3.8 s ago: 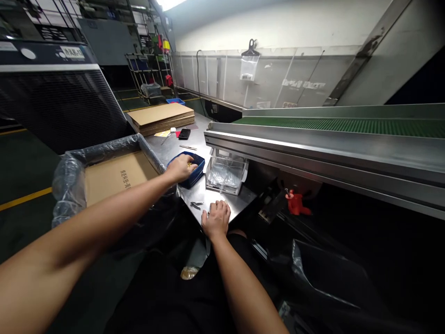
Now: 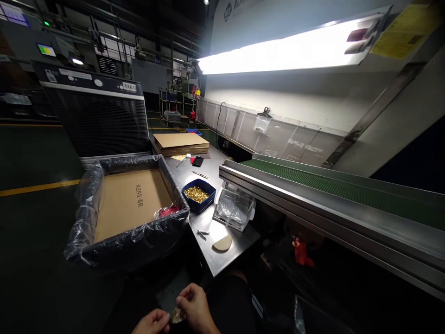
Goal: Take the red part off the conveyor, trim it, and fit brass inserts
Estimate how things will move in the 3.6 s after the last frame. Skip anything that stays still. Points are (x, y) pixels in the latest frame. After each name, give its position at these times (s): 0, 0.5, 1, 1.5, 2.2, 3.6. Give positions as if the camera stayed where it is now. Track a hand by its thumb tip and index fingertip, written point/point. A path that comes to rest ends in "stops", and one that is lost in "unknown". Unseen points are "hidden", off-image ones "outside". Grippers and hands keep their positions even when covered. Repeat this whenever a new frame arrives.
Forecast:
right hand: (175, 297)/(182, 298) (177, 299)/(181, 298) (180, 292)/(184, 295) (188, 286)/(186, 293) (188, 284)/(184, 294) (186, 287)/(184, 295)

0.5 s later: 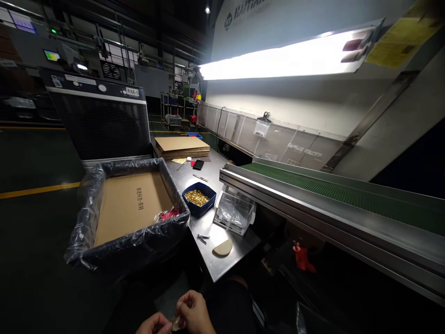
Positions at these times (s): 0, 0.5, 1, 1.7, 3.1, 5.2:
right hand: (177, 304)/(181, 303) (180, 297)/(184, 300) (188, 291)/(186, 297) (188, 288)/(184, 299) (187, 292)/(184, 299) (183, 295)/(182, 300)

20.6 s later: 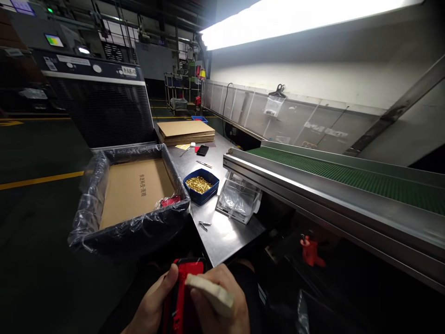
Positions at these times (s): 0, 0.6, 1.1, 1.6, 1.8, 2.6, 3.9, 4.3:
red and black plastic housing: (184, 295) (197, 296) (202, 303) (199, 305) (200, 306) (198, 299) (198, 299) (184, 291)
beige half-round pad: hidden (228, 276) (241, 264) (238, 264) (239, 263) hidden (221, 265) (229, 229)
left hand: (179, 266)/(189, 289) (178, 318)/(188, 250) outside/(183, 264) outside/(185, 263) outside/(188, 264) outside/(183, 262) (189, 322)/(192, 263) (174, 302)/(186, 260)

